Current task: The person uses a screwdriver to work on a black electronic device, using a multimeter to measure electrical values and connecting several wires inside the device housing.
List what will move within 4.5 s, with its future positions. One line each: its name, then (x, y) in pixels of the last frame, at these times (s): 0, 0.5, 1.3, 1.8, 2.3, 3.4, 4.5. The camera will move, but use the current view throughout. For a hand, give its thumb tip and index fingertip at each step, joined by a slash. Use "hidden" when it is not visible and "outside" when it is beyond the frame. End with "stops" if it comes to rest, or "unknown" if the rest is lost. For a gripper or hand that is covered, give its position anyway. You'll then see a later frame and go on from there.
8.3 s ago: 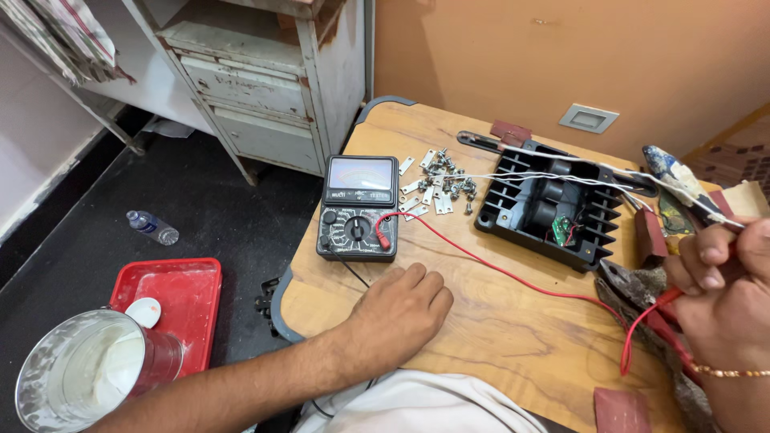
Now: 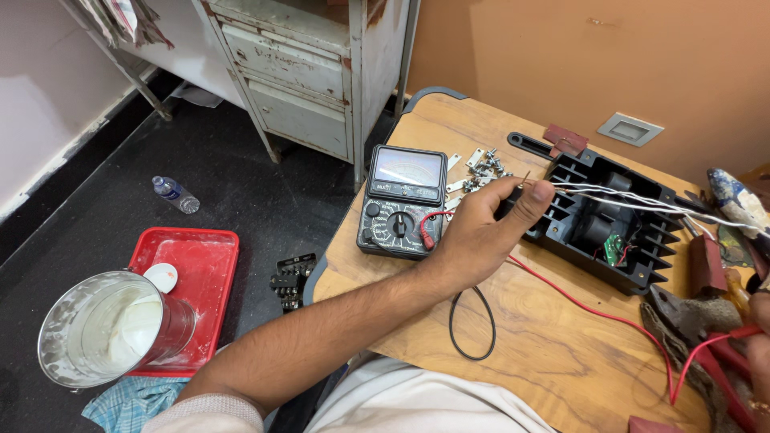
white wire: (656, 203) (668, 213) (680, 258) (497, 92) (457, 109) stops
white wire: (608, 194) (608, 194) (608, 194) (608, 194) (608, 194) (690, 210) (685, 249)
red multimeter probe with lead: hidden hidden (708, 340) outside outside outside outside
black multimeter probe with lead: (509, 202) hidden hidden (516, 289) (516, 289) (516, 289) hidden
left hand: (541, 192)/(546, 207) (534, 189)/(546, 224) (597, 285)/(617, 249) (470, 100)/(468, 95) (543, 169)/(536, 157) (588, 208)/(588, 199) (534, 298)/(542, 287)

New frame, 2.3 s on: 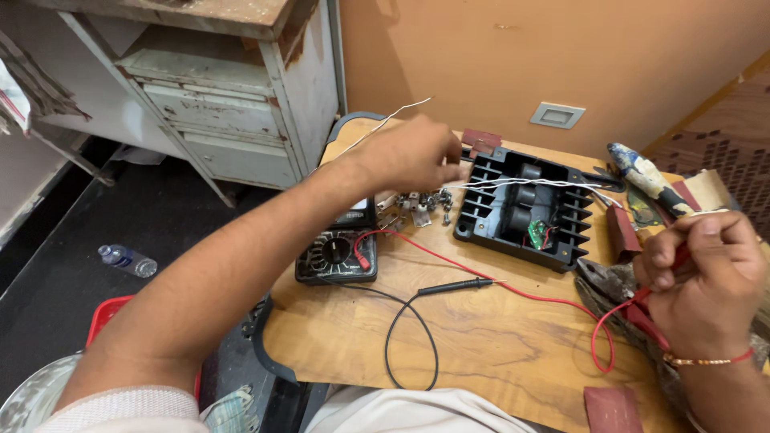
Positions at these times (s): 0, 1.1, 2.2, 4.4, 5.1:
white wire: (529, 182) (569, 188) (602, 217) (553, 214) (579, 195)
red multimeter probe with lead: (677, 259) (665, 261) (731, 250) hidden (680, 249)
black multimeter probe with lead: (455, 286) (455, 286) hidden hidden (428, 229)
left hand: (455, 172)/(449, 162) (481, 204)/(478, 196) (469, 292)/(474, 281) (439, 202)/(459, 223) (422, 199)/(442, 215)
right hand: (711, 219)/(695, 243) (707, 221)/(666, 236) outside/(736, 259) unknown

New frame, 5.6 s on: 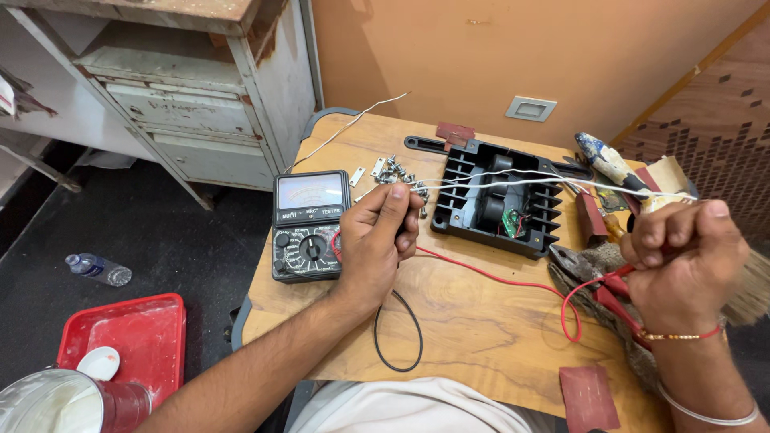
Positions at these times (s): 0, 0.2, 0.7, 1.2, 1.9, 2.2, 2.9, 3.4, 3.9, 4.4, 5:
white wire: (553, 180) (552, 182) (560, 188) (554, 188) (351, 50) (341, 112) (346, 125) stops
white wire: (505, 171) (505, 171) (505, 171) (505, 171) (505, 171) (505, 171) (505, 171) (505, 171) (538, 186) (530, 191) (540, 168)
red multimeter probe with lead: (656, 259) (667, 249) (660, 252) (633, 271) (630, 267) (636, 257) (658, 249) (676, 245) (694, 240) (680, 246) (657, 246)
black multimeter probe with lead: hidden hidden hidden hidden (251, 128) (253, 166) (263, 198) (210, 153) (416, 241) (422, 232) (399, 214)
left hand: (398, 191)/(418, 209) (396, 191)/(417, 208) (404, 194)/(424, 212) (404, 194)/(424, 211) (231, 55)/(254, 79) (255, 124)/(267, 135) (257, 161)/(277, 177) (180, 119)/(228, 130) (424, 205)/(437, 202) (421, 196)/(440, 197) (389, 179)/(413, 185)
right hand: (719, 212)/(683, 256) (724, 211)/(684, 254) (717, 212)/(679, 257) (712, 214)/(683, 258) (710, 222)/(674, 262) (698, 226)/(663, 260) (693, 214)/(653, 251) (586, 199)/(594, 184) (649, 216)/(645, 214) (638, 223)/(634, 226) (688, 223)/(656, 224)

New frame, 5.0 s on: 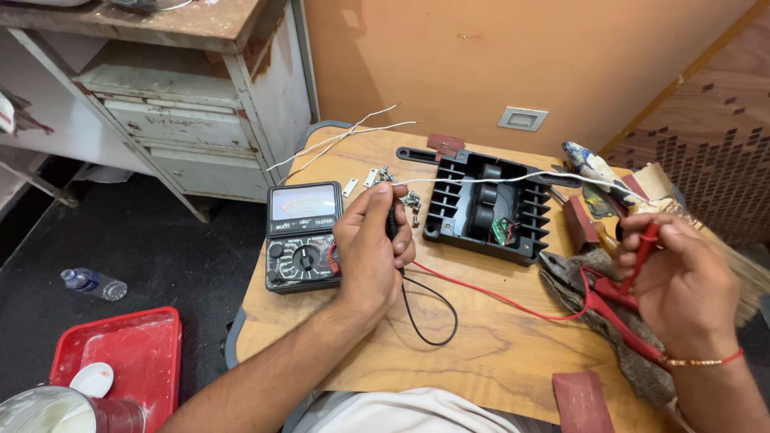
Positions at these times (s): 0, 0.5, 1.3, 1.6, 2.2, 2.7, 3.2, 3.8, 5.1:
white wire: (525, 177) (527, 181) (529, 192) (531, 199) (545, 193) (535, 194) (538, 201) stops
red multimeter probe with lead: (642, 251) (624, 248) (654, 237) (637, 241) (645, 241) (652, 242) (655, 243) (664, 246) hidden
black multimeter probe with lead: (391, 223) (392, 224) (402, 236) (404, 235) (412, 240) stops
left hand: (381, 189)/(404, 194) (383, 191)/(403, 196) (397, 202)/(417, 208) (398, 201)/(418, 207) (407, 207)/(427, 213) stops
right hand: (671, 229)/(641, 230) (665, 214)/(612, 229) (691, 217)/(647, 261) (682, 220)/(636, 263) (689, 216)/(660, 271) (664, 228)/(652, 270) (678, 231)/(647, 277) (669, 229)/(656, 277) (663, 245)/(668, 278)

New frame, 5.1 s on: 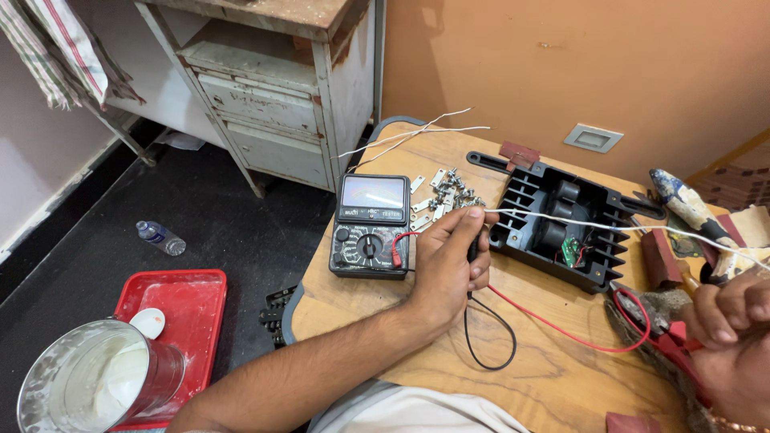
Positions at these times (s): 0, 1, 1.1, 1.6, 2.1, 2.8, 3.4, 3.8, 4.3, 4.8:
white wire: (626, 229) (624, 212) (625, 213) (628, 217) (635, 224) (628, 224) (539, 261) (544, 262) (567, 291) (588, 271)
red multimeter probe with lead: hidden (671, 339) (667, 325) (627, 338) stops
black multimeter probe with lead: (473, 249) (471, 244) (471, 243) (472, 244) (477, 245) hidden hidden (480, 282) stops
left hand: (474, 214)/(494, 222) (464, 206)/(486, 213) (464, 206)/(485, 212) (461, 208)/(482, 212) (462, 209)/(483, 215) (549, 286)/(503, 194) (478, 264)/(489, 258) (467, 247)/(467, 244) (467, 267)/(476, 262) (472, 266)/(489, 263)
right hand: (759, 297)/(760, 336) (668, 307)/(696, 281) (672, 313)/(696, 289) (673, 324)/(696, 299) (675, 303)/(701, 273) (690, 232)/(688, 229) (585, 288)/(571, 267) (588, 286)/(592, 283) (666, 320)/(668, 319) (677, 279)/(682, 281)

